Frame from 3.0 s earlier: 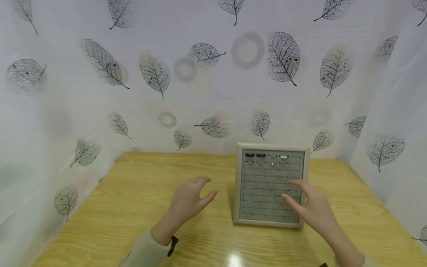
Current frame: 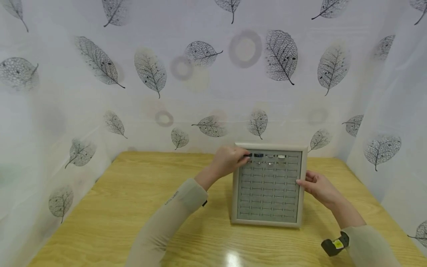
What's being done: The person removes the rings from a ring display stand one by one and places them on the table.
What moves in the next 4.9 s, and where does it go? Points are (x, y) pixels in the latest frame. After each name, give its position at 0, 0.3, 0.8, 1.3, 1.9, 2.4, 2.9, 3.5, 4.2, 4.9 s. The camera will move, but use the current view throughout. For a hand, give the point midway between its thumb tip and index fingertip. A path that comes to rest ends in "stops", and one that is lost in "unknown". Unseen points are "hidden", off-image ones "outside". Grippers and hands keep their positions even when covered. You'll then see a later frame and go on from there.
black band ring: (248, 155) (247, 155) (247, 154) (247, 154) (248, 153) (235, 161) (219, 170) (217, 186) (216, 193) (216, 196)
left hand: (249, 157) (248, 157) (248, 157) (248, 157) (249, 156) (236, 164) (219, 173) (217, 188) (216, 197) (216, 198)

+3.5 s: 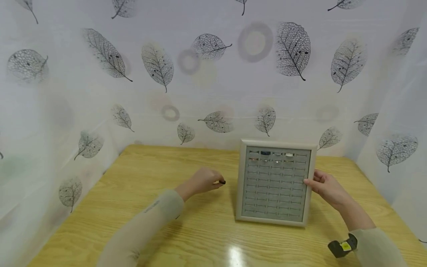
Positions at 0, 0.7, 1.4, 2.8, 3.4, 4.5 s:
black band ring: (222, 182) (221, 189) stops
left hand: (223, 184) (221, 193) (221, 194) (245, 164) (253, 162) (255, 163)

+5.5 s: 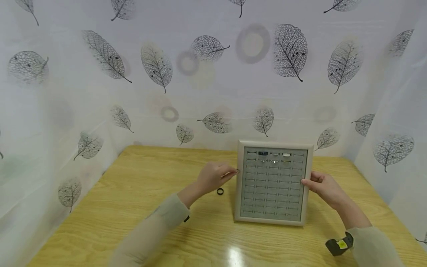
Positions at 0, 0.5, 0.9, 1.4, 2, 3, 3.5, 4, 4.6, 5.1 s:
thin gold ring: (238, 171) (225, 185) (220, 193) (213, 192) (209, 190) stops
left hand: (236, 174) (224, 189) (221, 196) (215, 196) (209, 192) (210, 187) (219, 169) (237, 160) (258, 155) (263, 155)

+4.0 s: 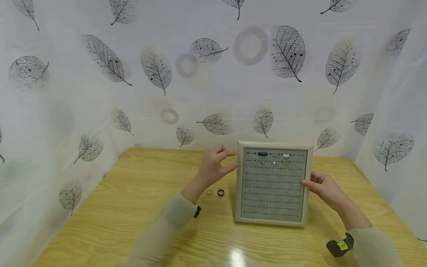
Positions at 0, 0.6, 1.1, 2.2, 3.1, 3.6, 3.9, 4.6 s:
dark blue band ring: (263, 154) (263, 154) (264, 154) (264, 154) (263, 154) (260, 154) (255, 156) (221, 170)
left hand: (237, 161) (258, 156) (263, 155) (263, 154) (262, 155) (259, 155) (253, 158) (220, 173)

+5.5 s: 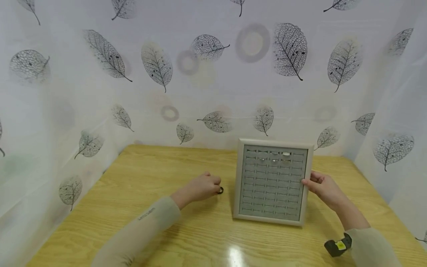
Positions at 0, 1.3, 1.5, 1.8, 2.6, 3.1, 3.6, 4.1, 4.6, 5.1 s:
dark blue band ring: (219, 191) (220, 200) stops
thin silver ring: (263, 159) (263, 159) (263, 159) (263, 159) (263, 159) (263, 159) (263, 159) (263, 159) (263, 160) (238, 173)
left hand: (217, 194) (217, 202) (221, 195) (228, 184) (256, 165) (262, 159) (262, 159) (263, 159) (262, 162) (237, 172)

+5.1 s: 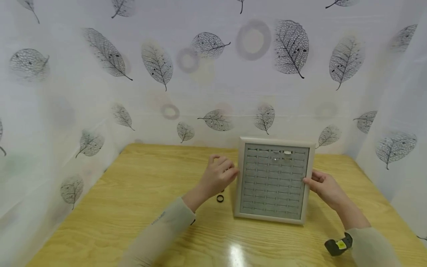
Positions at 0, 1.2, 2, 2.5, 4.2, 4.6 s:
left hand: (238, 171) (211, 192) (209, 197) (209, 200) (255, 161) (265, 156)

